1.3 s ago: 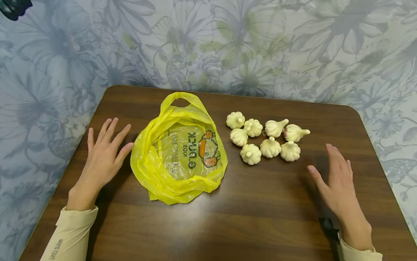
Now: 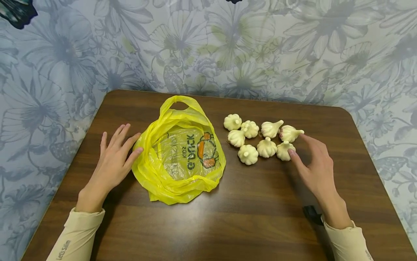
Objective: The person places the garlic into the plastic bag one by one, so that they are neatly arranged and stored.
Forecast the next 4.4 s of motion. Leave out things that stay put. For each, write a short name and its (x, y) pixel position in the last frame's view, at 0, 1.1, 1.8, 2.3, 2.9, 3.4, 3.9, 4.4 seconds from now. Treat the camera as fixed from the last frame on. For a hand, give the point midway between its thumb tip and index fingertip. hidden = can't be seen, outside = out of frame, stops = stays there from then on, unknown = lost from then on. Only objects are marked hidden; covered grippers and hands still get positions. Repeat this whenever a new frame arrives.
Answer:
white garlic bulb: (285, 151) (285, 151) (284, 151) (284, 151) (293, 137) (287, 133) (275, 125) (259, 120)
right hand: (296, 144) (289, 143) (287, 142) (290, 140) (301, 123) (295, 119) (284, 110) (266, 105)

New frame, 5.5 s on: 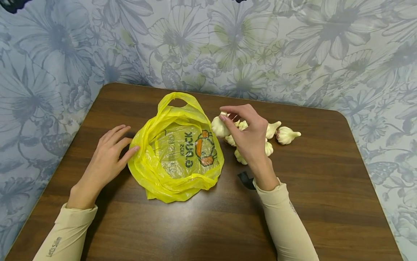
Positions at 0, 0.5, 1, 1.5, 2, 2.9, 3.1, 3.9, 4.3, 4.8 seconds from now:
white garlic bulb: (221, 125) (206, 128) (196, 131) (202, 132) stops
right hand: (221, 112) (204, 114) (195, 119) (198, 121) (199, 126) (203, 121) (207, 118) (232, 115) (252, 115) (282, 114)

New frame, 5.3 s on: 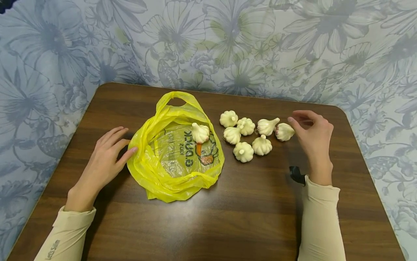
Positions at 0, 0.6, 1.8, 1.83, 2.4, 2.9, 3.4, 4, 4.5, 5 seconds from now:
long-stemmed garlic bulb: (284, 132) (283, 131) (293, 119) (294, 118) (294, 117) (284, 112) (270, 109) (248, 109) (225, 109) (209, 112)
right hand: (293, 114) (294, 126) (307, 113) (308, 112) (310, 108) (298, 103) (282, 100) (257, 99) (232, 98) (213, 100)

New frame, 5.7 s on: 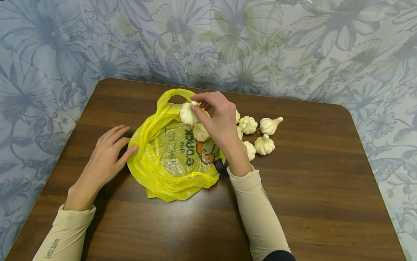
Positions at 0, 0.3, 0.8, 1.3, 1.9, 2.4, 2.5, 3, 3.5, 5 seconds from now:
long-stemmed garlic bulb: (190, 114) (183, 118) (180, 124) (182, 129) stops
right hand: (190, 102) (182, 107) (178, 113) (179, 119) (181, 118) (188, 111) (190, 109) (198, 105) (213, 107) (256, 114)

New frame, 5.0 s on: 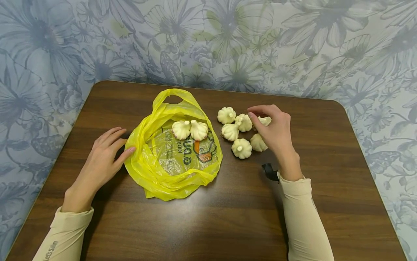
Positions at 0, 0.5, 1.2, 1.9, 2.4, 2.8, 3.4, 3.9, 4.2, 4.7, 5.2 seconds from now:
white garlic bulb: (259, 143) (259, 143) (259, 143) (259, 143) (260, 141) (261, 141) (261, 136) (261, 133) (261, 131) (254, 126) (247, 123)
right hand: (250, 111) (258, 113) (272, 119) (265, 126) (259, 133) (260, 132) (262, 126) (263, 124) (263, 121) (256, 116) (249, 111)

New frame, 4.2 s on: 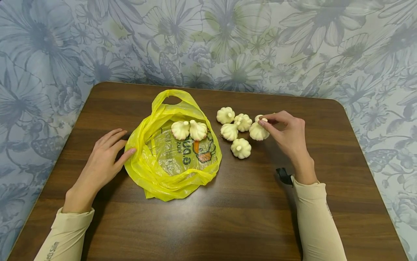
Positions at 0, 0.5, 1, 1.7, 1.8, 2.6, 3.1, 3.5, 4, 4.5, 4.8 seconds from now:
white garlic bulb: (259, 130) (253, 126) (246, 123) (241, 120) (239, 118) (226, 116) (220, 116) (205, 119) (201, 118) (182, 120) (175, 125)
right hand: (261, 120) (254, 115) (248, 111) (244, 106) (243, 105) (229, 103) (221, 103) (203, 107) (199, 106) (180, 108) (171, 113)

